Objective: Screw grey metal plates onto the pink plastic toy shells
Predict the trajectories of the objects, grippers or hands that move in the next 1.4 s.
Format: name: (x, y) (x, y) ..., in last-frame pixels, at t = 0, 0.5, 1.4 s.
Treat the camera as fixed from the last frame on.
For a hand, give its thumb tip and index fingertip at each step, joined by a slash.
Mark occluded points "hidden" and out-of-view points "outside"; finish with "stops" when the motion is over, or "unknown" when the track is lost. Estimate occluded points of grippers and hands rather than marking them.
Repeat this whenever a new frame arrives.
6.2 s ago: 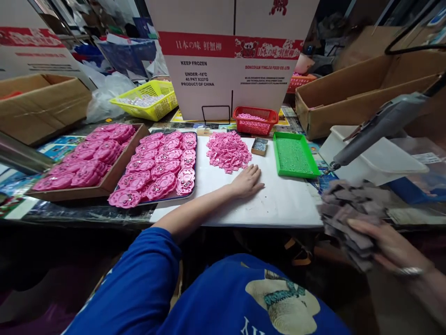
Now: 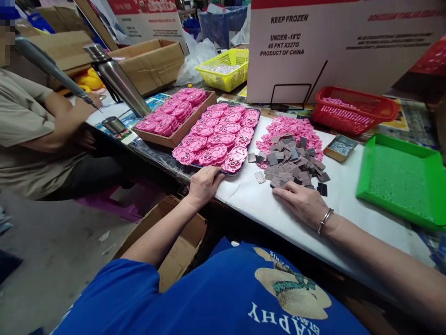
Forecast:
left hand: (224, 174)/(222, 171) (215, 173)/(215, 172) (233, 172)/(220, 148)
right hand: (279, 195)/(274, 193) (278, 186)/(273, 183) (238, 147)/(237, 149)

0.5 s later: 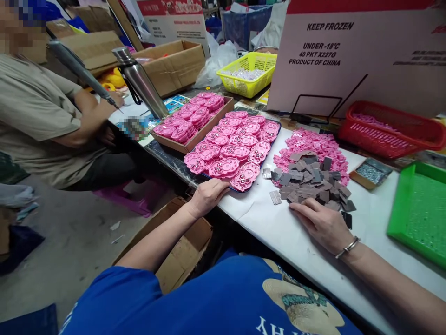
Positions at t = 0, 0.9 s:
left hand: (229, 189)/(230, 187) (249, 190)/(238, 165)
right hand: (297, 210)/(291, 205) (256, 162)/(254, 163)

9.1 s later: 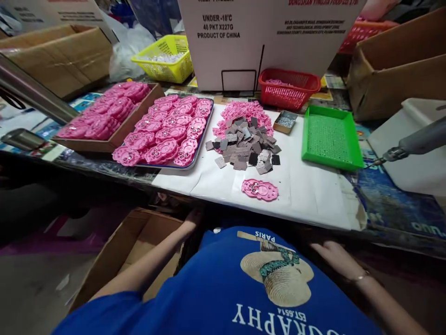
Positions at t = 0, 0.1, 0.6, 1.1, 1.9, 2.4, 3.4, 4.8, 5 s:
bunch of grey metal plates: (245, 145) (245, 145) (245, 145) (245, 145) (245, 145) (235, 136) (224, 144) (235, 138) (235, 138)
pink plastic toy shell: (260, 190) (260, 190) (260, 193) (260, 189) (260, 182) (243, 161) (238, 163) stops
left hand: (211, 210)/(210, 211) (208, 217)/(208, 216) (252, 193)/(253, 179) (253, 192)/(260, 175) (262, 188)/(254, 178) (246, 167)/(238, 163) (162, 124)/(160, 127) (170, 138)/(172, 131) (169, 138)/(171, 131)
right hand: (300, 233)/(301, 234) (300, 243)/(294, 245) (272, 202)/(269, 196) (275, 185)/(270, 180) (269, 173)/(266, 164) (245, 149)/(237, 141) (213, 121)/(211, 124) (262, 148)/(263, 152) (263, 155)/(263, 158)

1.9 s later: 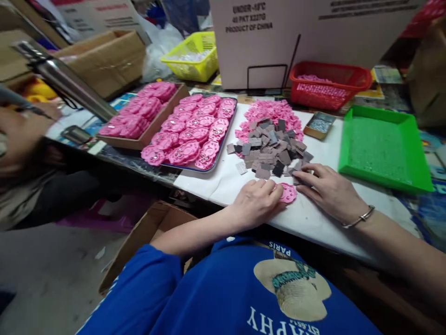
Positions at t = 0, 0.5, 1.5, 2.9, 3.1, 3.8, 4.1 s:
bunch of grey metal plates: (270, 149) (258, 140) (246, 148) (258, 141) stops
pink plastic toy shell: (284, 194) (266, 168) (261, 170) stops
left hand: (288, 203)/(278, 190) (270, 176)/(260, 170) (186, 125)/(184, 128) (192, 140)/(194, 132) (191, 139)/(193, 132) (194, 141)/(194, 130) (194, 140)/(195, 127)
right hand: (296, 185)/(292, 174) (268, 154)/(260, 145) (237, 124)/(234, 126) (289, 155)/(290, 160) (289, 163)/(288, 166) (298, 173)/(296, 172) (298, 174)/(296, 174)

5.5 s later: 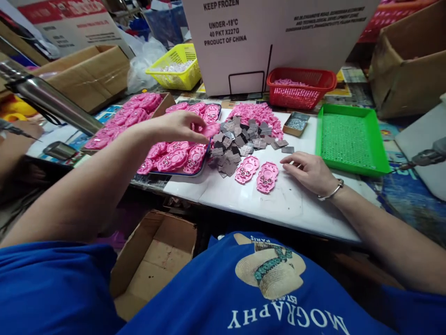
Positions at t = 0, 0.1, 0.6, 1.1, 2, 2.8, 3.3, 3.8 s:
pink plastic toy shell: (210, 130) (256, 150) (297, 182) (286, 182) (279, 180) (281, 180) (283, 180) (277, 178)
pink plastic toy shell: hidden hidden hidden hidden (185, 128) (315, 180) (304, 184) (298, 181)
left hand: (209, 142)/(205, 135) (254, 164)/(246, 154) (308, 191)/(286, 172) (262, 190)/(254, 178) (182, 135)/(184, 125) (317, 192)/(310, 172) (281, 199)/(283, 176) (274, 196)/(275, 179)
right hand: (284, 163)/(281, 166) (296, 152)/(291, 152) (316, 177)/(308, 175) (295, 186)/(286, 180) (288, 177)/(280, 172) (348, 167)/(338, 163) (311, 191)/(301, 182) (307, 181)/(296, 175)

